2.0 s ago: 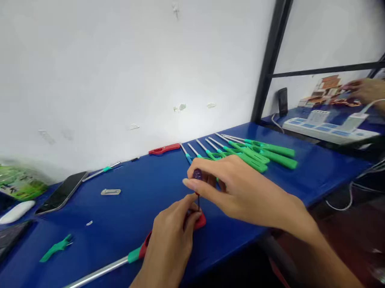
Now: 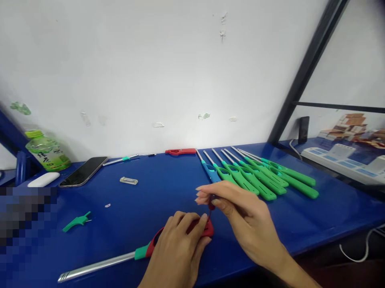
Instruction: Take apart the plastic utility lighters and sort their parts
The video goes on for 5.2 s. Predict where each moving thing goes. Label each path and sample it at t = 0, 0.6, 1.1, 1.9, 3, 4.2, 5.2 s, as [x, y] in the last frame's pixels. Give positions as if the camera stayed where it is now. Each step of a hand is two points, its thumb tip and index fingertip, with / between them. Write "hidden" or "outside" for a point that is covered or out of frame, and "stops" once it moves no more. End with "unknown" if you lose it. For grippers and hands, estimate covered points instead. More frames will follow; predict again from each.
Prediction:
small purple-handled screwdriver: [211, 206] [210, 198] [213, 198] [213, 201] [212, 203] [213, 208] [231, 193]
right hand: [214, 198]/[196, 190] [207, 202]/[199, 192] [213, 190]/[198, 179] [218, 191]/[199, 179] [210, 195]/[196, 183] [217, 197]/[195, 189] [236, 183]/[230, 179]

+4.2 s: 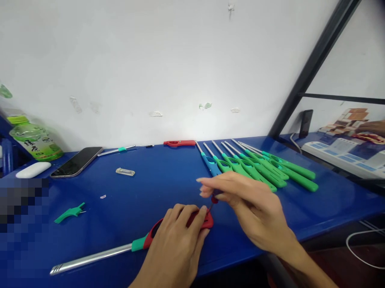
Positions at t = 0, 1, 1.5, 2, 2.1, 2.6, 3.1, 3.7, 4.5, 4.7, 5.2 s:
assembled red utility lighter: [147, 241] [147, 241] [156, 229] [181, 202] [218, 173] [226, 164] [207, 173] [215, 169] stops
small purple-handled screwdriver: [214, 200] [234, 186] [203, 198] stops
red lighter casing half, hollow side: [180, 145] [180, 145] [180, 145] [180, 145] [180, 145] [180, 145] [180, 145] [180, 145] [180, 145] [177, 144] [181, 156]
red lighter casing half, cover: [180, 142] [180, 142] [180, 142] [180, 142] [180, 142] [180, 142] [180, 142] [180, 142] [180, 142] [177, 142] [179, 153]
left hand: [201, 227]/[208, 208] [200, 226]/[206, 209] [203, 234]/[219, 219] [206, 242]/[228, 237] [191, 241]/[221, 233] [194, 228]/[209, 221] [193, 231]/[210, 226] [193, 233]/[211, 227] [193, 231]/[211, 227] [192, 230]/[211, 227] [188, 227]/[205, 226]
right hand: [220, 190]/[198, 181] [241, 175]/[236, 171] [217, 195]/[210, 199] [231, 213]/[212, 218] [264, 190]/[248, 205] [245, 175]/[241, 182] [209, 183]/[208, 176] [220, 179]/[217, 172] [204, 160]/[203, 150] [185, 151]/[183, 144] [189, 158]/[186, 151]

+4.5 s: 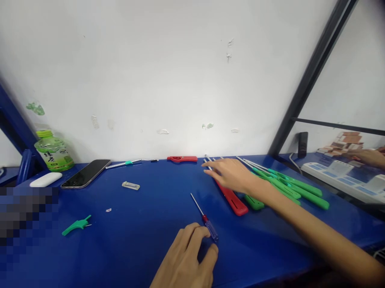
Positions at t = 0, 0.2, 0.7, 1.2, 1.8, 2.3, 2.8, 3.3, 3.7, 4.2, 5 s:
red lighter casing half, hollow side: [182, 161] [182, 160] [185, 172] [168, 233] [163, 230] [160, 233] [144, 236] [147, 236] [149, 230] [145, 234] [150, 236]
red lighter casing half, cover: [182, 158] [182, 158] [186, 170] [170, 227] [193, 179] stops
metal nozzle tube with green collar and wires: [128, 163] [128, 163] [128, 163] [128, 163] [128, 163] [125, 164] [133, 156] [139, 225] [122, 240] [105, 250] [107, 260]
left hand: [196, 250]/[214, 247] [195, 249]/[214, 248] [192, 246]/[208, 245] [148, 253]/[157, 218] [151, 249]/[157, 226] [150, 251]/[157, 221] [140, 236]/[148, 220] [138, 240]/[144, 216] [123, 244]/[133, 229] [109, 253]/[125, 237] [105, 253]/[129, 244]
right hand: [207, 177]/[206, 167] [189, 167]/[187, 159] [192, 175]/[189, 167] [178, 239]/[172, 224] [193, 179]/[191, 172] [137, 166]/[135, 159] [143, 162]/[140, 155] [155, 220]/[140, 209] [154, 243]/[145, 210] [152, 236]/[142, 227] [153, 240]/[146, 242]

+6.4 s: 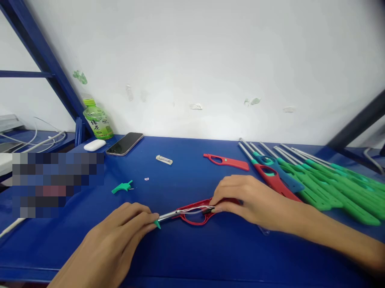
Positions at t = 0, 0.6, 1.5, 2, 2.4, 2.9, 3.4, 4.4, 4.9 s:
red lighter casing half, hollow side: [206, 208] [209, 202] [209, 202] [212, 204] [212, 205] [212, 203] [214, 206] [214, 205] [217, 205]
metal nozzle tube with green collar and wires: [156, 222] [159, 211] [144, 218] stops
green plastic trigger: [123, 186] [123, 186] [169, 201] [200, 210] [197, 208] [199, 205] [203, 208] stops
left hand: [151, 221]/[163, 220] [161, 208]/[168, 199] unknown
right hand: [213, 210]/[211, 210] [216, 205]/[216, 207] [217, 204]/[216, 205] [217, 198]/[217, 201] [217, 197]/[217, 201] [215, 202]/[216, 203] [218, 204]/[218, 205] [219, 210]/[217, 207] [213, 221]/[208, 202]

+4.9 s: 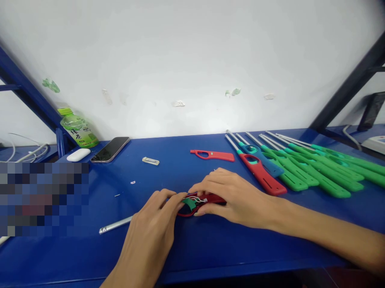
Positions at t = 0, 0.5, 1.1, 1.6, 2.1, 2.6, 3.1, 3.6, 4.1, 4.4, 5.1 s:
metal nozzle tube with green collar and wires: [125, 221] [125, 222] [163, 204] [163, 203] [164, 203] [149, 210] [151, 210] [150, 210] [150, 209] [146, 211] [140, 211]
left hand: [175, 203]/[187, 196] [179, 202]/[189, 196] [173, 199]/[177, 198] [173, 200]/[174, 204] [172, 199]/[176, 200] [162, 201]/[168, 196] [158, 202]/[169, 204] [158, 204]/[168, 204] [163, 202]/[169, 200] [174, 209]/[187, 199] [177, 216]/[194, 205]
right hand: [196, 217]/[191, 198] [193, 214]/[189, 203] [193, 208]/[188, 198] [193, 208]/[188, 198] [193, 207]/[189, 199] [193, 207]/[189, 199] [193, 207]/[188, 199] [192, 206]/[187, 200] [201, 206]/[199, 197] [205, 205]/[204, 203] [202, 205]/[206, 206]

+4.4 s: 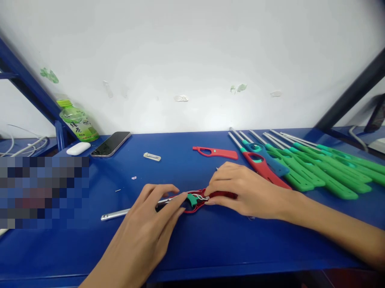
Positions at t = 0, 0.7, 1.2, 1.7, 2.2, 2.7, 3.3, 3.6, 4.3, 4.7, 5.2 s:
left hand: [176, 206]/[190, 195] [178, 212]/[196, 202] [178, 206]/[194, 197] [177, 204]/[191, 201] [182, 203]/[193, 202] [184, 201]/[192, 202] [179, 204]/[190, 201] [175, 204]/[188, 201] [169, 200]/[178, 194] [168, 198]/[177, 198] [162, 200]/[175, 198]
right hand: [207, 202]/[206, 200] [205, 202]/[208, 203] [203, 199]/[206, 200] [202, 200]/[208, 202] [201, 201]/[207, 203] [199, 203]/[208, 203] [202, 211]/[210, 210] [205, 209]/[209, 214] [204, 201]/[202, 197] [201, 194]/[195, 196] [202, 193]/[198, 195]

